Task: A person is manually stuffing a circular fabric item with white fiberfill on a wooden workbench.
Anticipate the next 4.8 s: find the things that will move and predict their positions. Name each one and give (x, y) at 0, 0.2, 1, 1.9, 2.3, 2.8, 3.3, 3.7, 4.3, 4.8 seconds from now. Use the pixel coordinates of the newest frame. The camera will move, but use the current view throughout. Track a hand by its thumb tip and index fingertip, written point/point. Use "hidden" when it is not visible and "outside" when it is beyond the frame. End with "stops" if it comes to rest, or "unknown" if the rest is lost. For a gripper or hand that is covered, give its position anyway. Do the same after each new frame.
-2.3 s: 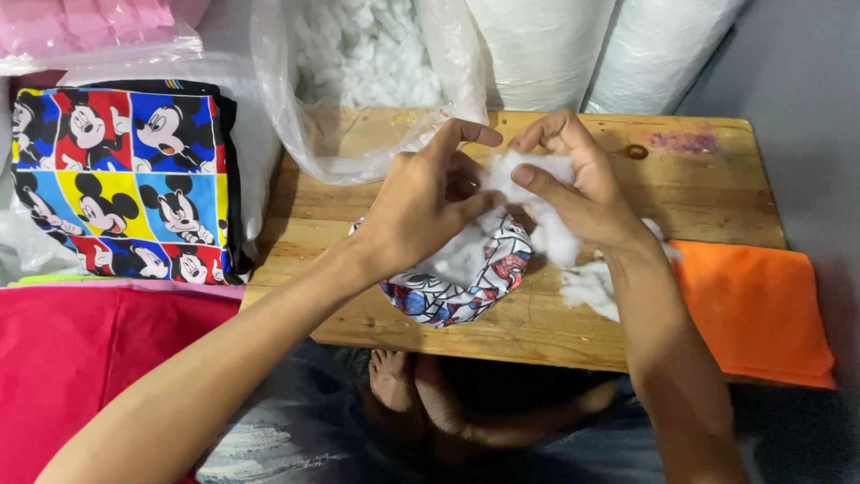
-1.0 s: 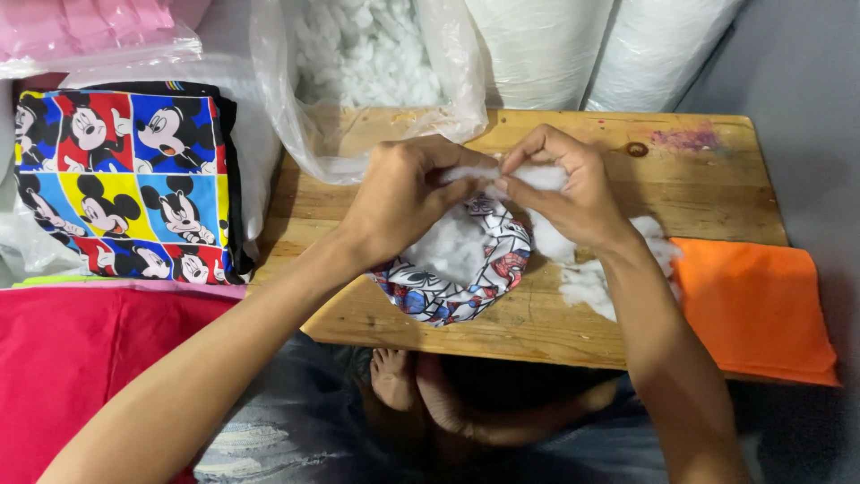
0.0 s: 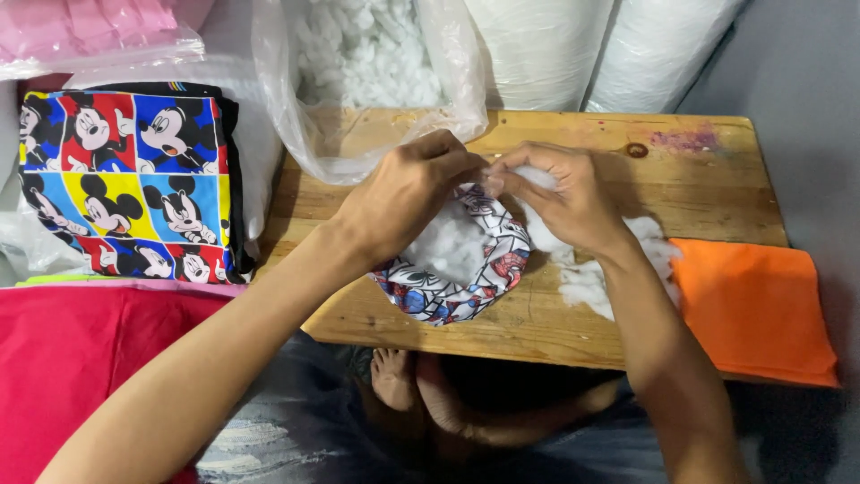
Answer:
white fiberfill clump: (531, 179) (530, 184) (545, 200) (546, 167) (543, 168) (539, 170) (527, 186) (537, 173) (527, 163) (529, 152)
left hand: (468, 174)/(483, 173) (467, 169)/(479, 167) (405, 110)/(412, 110) (455, 216)/(471, 223) (455, 260)/(474, 240) (481, 211)/(487, 203) (494, 180)/(494, 177) (466, 162)/(470, 151) (500, 168)/(494, 152) (471, 135)/(463, 123)
right hand: (485, 182)/(487, 183) (486, 183)/(485, 186) (509, 221)/(499, 210) (510, 168)/(509, 166) (507, 172)/(508, 169) (503, 178)/(506, 174) (516, 164)/(504, 167) (522, 196)/(535, 159) (502, 200)/(535, 131) (512, 167)/(522, 138)

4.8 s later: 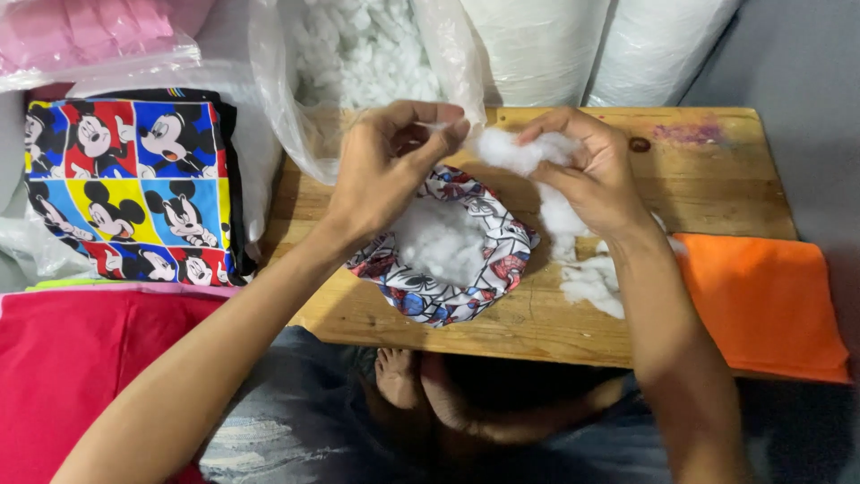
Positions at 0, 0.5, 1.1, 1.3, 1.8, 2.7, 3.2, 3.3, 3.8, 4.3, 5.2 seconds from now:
white fiberfill clump: (527, 149) (529, 173) (508, 152) (508, 154) (578, 157) (557, 162) (500, 175) (501, 170) (512, 180) (518, 172) (517, 170)
left hand: (466, 134)/(459, 122) (501, 173)/(489, 177) (480, 141)/(473, 153) (498, 175)/(493, 140) (392, 94)/(396, 64) (470, 242)/(472, 246) (506, 198)/(499, 159) (481, 173)/(485, 165) (494, 172)/(498, 161) (481, 163)/(483, 163) (483, 186)/(491, 159)
right hand: (511, 165)/(519, 135) (489, 189)/(516, 172) (518, 152)/(517, 143) (507, 154)/(509, 147) (579, 167)/(574, 136) (554, 153)/(547, 139) (500, 194)/(521, 170) (502, 183)/(514, 154) (497, 186)/(510, 171) (516, 163)/(514, 156) (513, 174)/(502, 157)

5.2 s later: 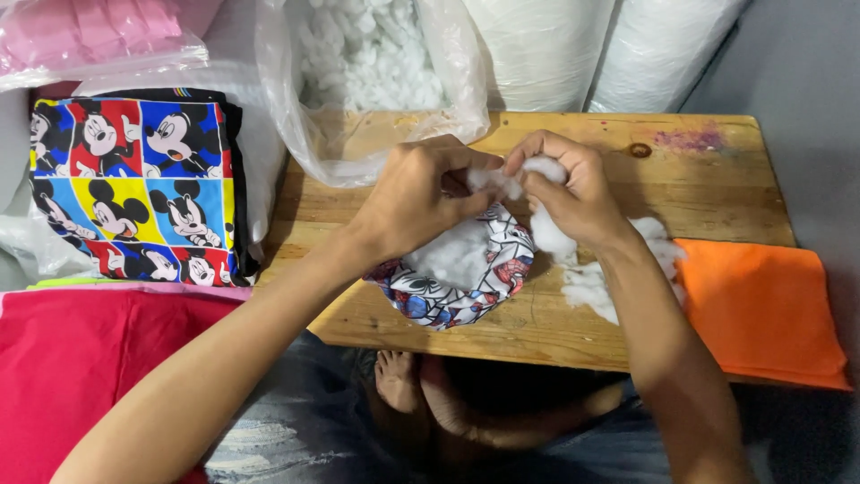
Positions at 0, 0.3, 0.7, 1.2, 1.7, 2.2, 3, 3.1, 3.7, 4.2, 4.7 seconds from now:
white fiberfill clump: (521, 175) (532, 175) (525, 178) (521, 181) (566, 169) (553, 172) (510, 183) (515, 187) (513, 169) (499, 170) (510, 206)
left hand: (489, 190)/(496, 164) (477, 169)/(490, 162) (496, 202)/(489, 175) (471, 162)/(467, 168) (443, 200)/(464, 194) (434, 222)/(447, 228) (515, 185)/(512, 171) (508, 169)/(503, 168) (496, 165)/(498, 154) (476, 166)/(478, 172) (394, 108)/(405, 108)
right hand: (517, 178)/(507, 162) (489, 185)/(502, 166) (487, 174)/(499, 170) (492, 185)/(489, 182) (542, 174)/(540, 162) (520, 177)/(524, 174) (527, 163)/(537, 171) (528, 173)/(529, 165) (509, 173)/(511, 145) (498, 171)/(501, 163) (520, 216)/(517, 209)

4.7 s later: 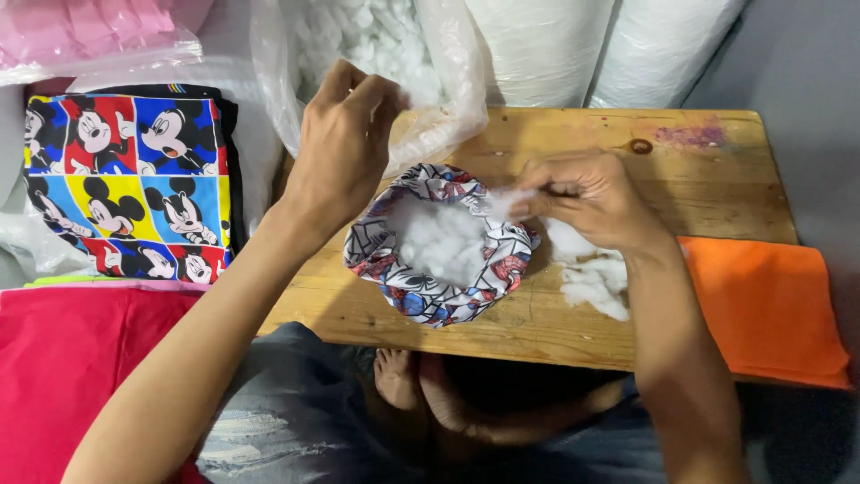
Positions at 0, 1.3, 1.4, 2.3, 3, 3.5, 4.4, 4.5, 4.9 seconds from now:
white fiberfill clump: (508, 203) (518, 160) (512, 165) (491, 179) (490, 169) (484, 167) (493, 179) (477, 190) (451, 214)
left hand: (390, 103)/(401, 103) (460, 211)/(466, 204) (465, 189)/(474, 177) (484, 162)/(470, 164) (478, 155)/(478, 156) (472, 146)/(467, 147) (462, 248)/(466, 241) (457, 268)/(462, 264) (426, 207)/(432, 200)
right hand: (518, 214)/(515, 206) (522, 160)/(528, 150) (517, 166)/(519, 155) (498, 183)/(501, 175) (498, 183)/(497, 159) (494, 185)/(499, 173) (504, 188)/(510, 173) (493, 197)/(499, 184) (467, 213)/(463, 211)

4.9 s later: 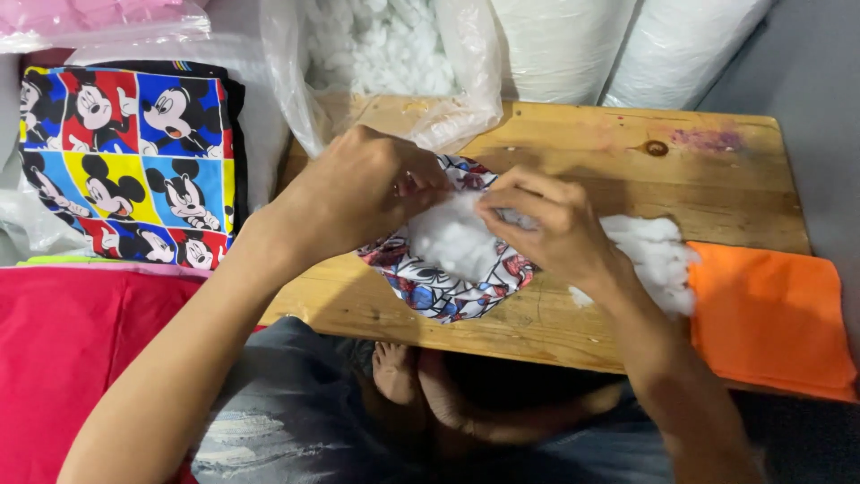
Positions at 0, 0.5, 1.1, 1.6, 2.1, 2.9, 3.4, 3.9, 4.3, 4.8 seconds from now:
white fiberfill clump: hidden hidden hidden (545, 242) (541, 165) (519, 156) (535, 156) stops
left hand: (439, 200)/(445, 193) (417, 171)/(408, 166) (421, 184)/(418, 162) (564, 229)/(522, 208) (514, 168)/(535, 145) (483, 147)/(499, 134) (498, 162)/(509, 156) (496, 158)/(511, 157) (477, 180)/(516, 144) (484, 137)/(483, 133)
right hand: (480, 208)/(476, 206) (505, 201)/(486, 207) (483, 225)/(473, 203) (631, 146)/(560, 140) (540, 193)/(552, 117) (527, 182)/(548, 168) (519, 190)/(566, 104) (511, 165)/(519, 158) (524, 170)/(527, 156) (518, 184)/(527, 160)

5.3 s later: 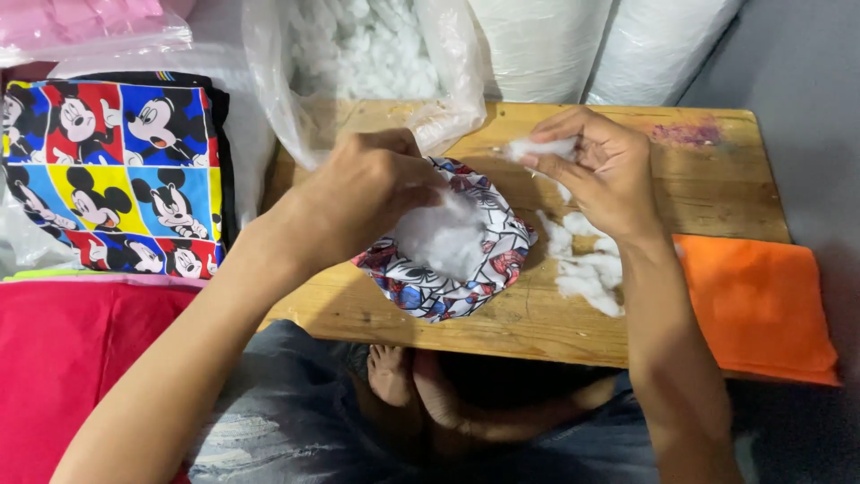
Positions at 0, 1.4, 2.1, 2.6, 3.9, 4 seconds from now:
white fiberfill clump: (542, 149) (543, 148) (601, 108) (556, 123) (529, 167) (543, 153)
left hand: (440, 197)/(447, 185) (508, 201)/(506, 142) (504, 182)/(495, 187) (414, 215)/(434, 180) (473, 126)/(477, 107) (459, 144)/(473, 118)
right hand: (524, 164)/(537, 142) (541, 151)/(563, 133) (599, 111)/(623, 95) (549, 131)/(569, 117) (523, 172)/(535, 158) (551, 164)/(551, 144)

